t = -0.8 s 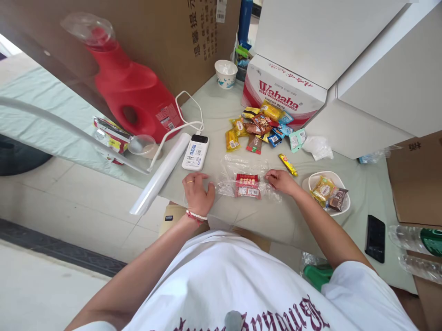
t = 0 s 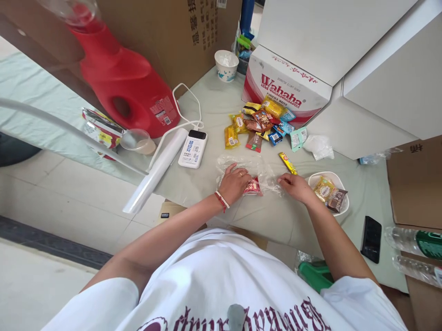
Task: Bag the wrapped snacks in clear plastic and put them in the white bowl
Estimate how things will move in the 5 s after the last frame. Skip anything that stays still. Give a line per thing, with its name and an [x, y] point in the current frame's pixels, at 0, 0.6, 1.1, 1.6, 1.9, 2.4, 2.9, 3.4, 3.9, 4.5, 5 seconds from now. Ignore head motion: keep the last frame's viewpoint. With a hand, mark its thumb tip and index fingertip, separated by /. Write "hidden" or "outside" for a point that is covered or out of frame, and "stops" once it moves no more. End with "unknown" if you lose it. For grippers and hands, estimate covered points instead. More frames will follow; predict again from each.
red snack packet: [252, 187] [253, 186] [252, 185] [245, 187] [245, 187] [245, 184] [252, 185] [249, 183] [271, 183] [328, 197] [327, 198]
clear plastic bag: [254, 179] [257, 179] [254, 179] [246, 185] [241, 188] [243, 185] [256, 186] [250, 180] [271, 182] [328, 197] [327, 198]
left hand: [248, 180]/[252, 183] [253, 180]/[252, 181] [251, 175]/[247, 175] [243, 184]/[241, 160] [219, 192]/[218, 198] [229, 190]/[228, 195] [248, 185]/[249, 184] [248, 184]/[245, 177] [261, 218]/[276, 188] [236, 208]/[241, 197] [226, 196]/[229, 192]
right hand: [279, 178]/[279, 183] [290, 158]/[291, 157] [255, 166]/[252, 166] [252, 194]/[241, 193] [254, 193]/[243, 191] [254, 192]/[243, 190] [266, 186]/[268, 177] [252, 183]/[248, 184] [274, 193]/[275, 182] [338, 188]/[333, 187] [372, 180]/[368, 179]

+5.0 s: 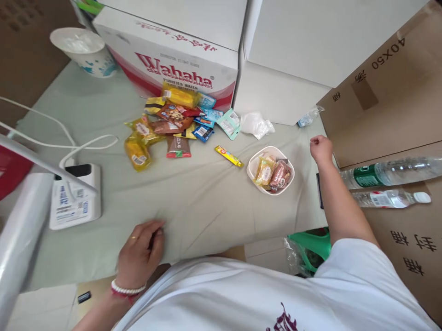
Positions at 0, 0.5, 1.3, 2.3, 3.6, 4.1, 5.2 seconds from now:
red snack packet: [278, 175] [278, 175] [278, 175] [278, 175] [304, 148] [300, 152] [300, 152]
clear plastic bag: [278, 175] [278, 175] [278, 175] [278, 175] [304, 148] [300, 152] [300, 152]
light blue snack in plastic: [307, 119] [304, 120] hidden [277, 160] [303, 133] [299, 134] [299, 134]
white bowl: [271, 171] [271, 171] [271, 171] [271, 171] [288, 149] stops
clear plastic bag: hidden hidden hidden hidden hidden [260, 130] [183, 209]
left hand: [161, 232]/[166, 224] [165, 233]/[170, 212] [163, 231]/[170, 220] [164, 232]/[171, 224] [166, 232]/[174, 224] [145, 239]/[155, 234] [183, 213]/[183, 220]
right hand: [313, 141]/[310, 141] [298, 124]/[303, 117] unknown

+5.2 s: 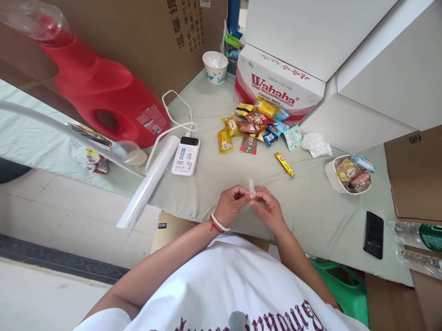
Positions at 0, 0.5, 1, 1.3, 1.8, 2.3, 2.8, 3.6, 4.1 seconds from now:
clear plastic bag: [251, 191] [254, 199] [262, 196] [234, 189] [248, 193] [246, 194] [243, 192] [247, 185] [246, 179]
left hand: [255, 194]/[247, 199] [236, 190]/[230, 194] [241, 182]/[236, 187] [219, 172]/[215, 180] [227, 162]/[219, 171] [240, 183]/[238, 189] [247, 194]/[245, 205] [227, 191]/[225, 197] [223, 191]/[220, 197]
right hand: [252, 202]/[252, 198] [274, 191]/[274, 195] [286, 187]/[287, 192] [281, 191]/[284, 188] [263, 180]/[263, 189] [268, 181]/[268, 186] [248, 194]/[250, 193] [275, 184]/[270, 186] [271, 188]/[271, 187]

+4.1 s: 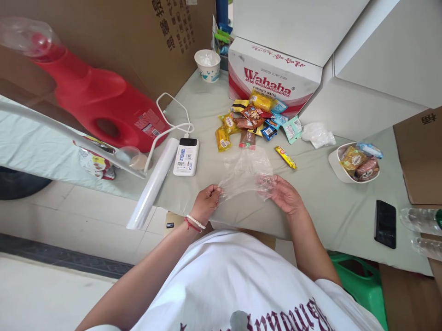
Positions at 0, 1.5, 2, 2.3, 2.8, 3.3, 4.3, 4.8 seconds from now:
clear plastic bag: [247, 175] [258, 194] [256, 190] [257, 190] [251, 187] stops
red-brown cookie packet: [253, 114] [253, 114] [253, 114] [253, 114] [253, 114] [266, 120] [252, 177] [252, 177]
brown snack packet: [245, 123] [245, 123] [245, 123] [245, 123] [245, 123] [245, 123] [253, 127] hidden
left hand: [224, 188]/[222, 194] [242, 184]/[243, 187] [244, 179]/[248, 170] [243, 187]/[239, 168] [238, 186]/[234, 167] stops
right hand: [272, 182]/[272, 181] [275, 174]/[278, 172] [277, 170]/[282, 169] [283, 168]/[287, 164] [286, 142]/[283, 138] [264, 130]/[263, 120] [257, 125]/[257, 124] [282, 154]/[276, 142]

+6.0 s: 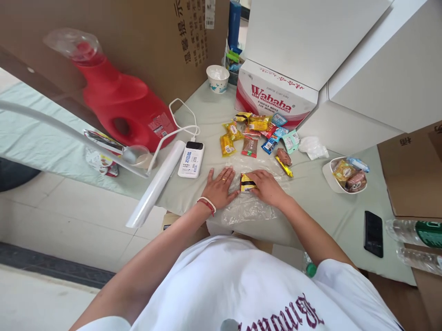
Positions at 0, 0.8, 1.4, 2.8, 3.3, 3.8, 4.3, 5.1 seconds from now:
clear plastic bag: [249, 195] [250, 196] [255, 183] [260, 185] [263, 187] [262, 181] [368, 160] [345, 156]
yellow and black snack packet: [249, 182] [256, 187] [256, 187] [251, 185] [259, 187] [261, 181] [368, 160] [345, 156]
left hand: [238, 190]/[236, 171] [223, 204]/[238, 197] [226, 185]/[227, 190] [242, 181]/[243, 181] [255, 184]/[255, 175] [260, 193]/[260, 173] [232, 200]/[234, 189] [227, 204]/[233, 200]
right hand: [250, 189]/[244, 175] [263, 211]/[259, 191] [281, 193]/[279, 194] [257, 197]/[245, 193] [276, 186]/[276, 182] [258, 183]/[258, 179] [368, 161]/[378, 153] [346, 158]/[348, 157]

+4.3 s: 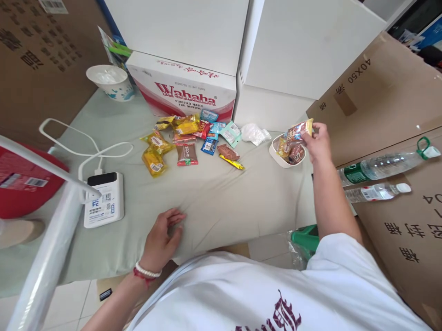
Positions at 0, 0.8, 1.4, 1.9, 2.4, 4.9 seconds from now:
clear plastic bag: [299, 132] [283, 134] [283, 137] [286, 140] stops
yellow and black snack packet: [299, 132] [283, 134] [283, 137] [286, 140] stops
white paper cup with blue pattern: [112, 83] [112, 83] [112, 83] [112, 83] [102, 80] [296, 117]
left hand: [182, 224]/[180, 210] [178, 232]/[185, 223] [174, 232]/[182, 223] [143, 247]/[154, 244] [140, 246]/[152, 240] [149, 239]/[153, 237]
right hand: [298, 134]/[303, 125] [284, 136]/[286, 134] [279, 143]/[286, 136] [201, 163]/[199, 163] [115, 89]/[113, 81] unknown

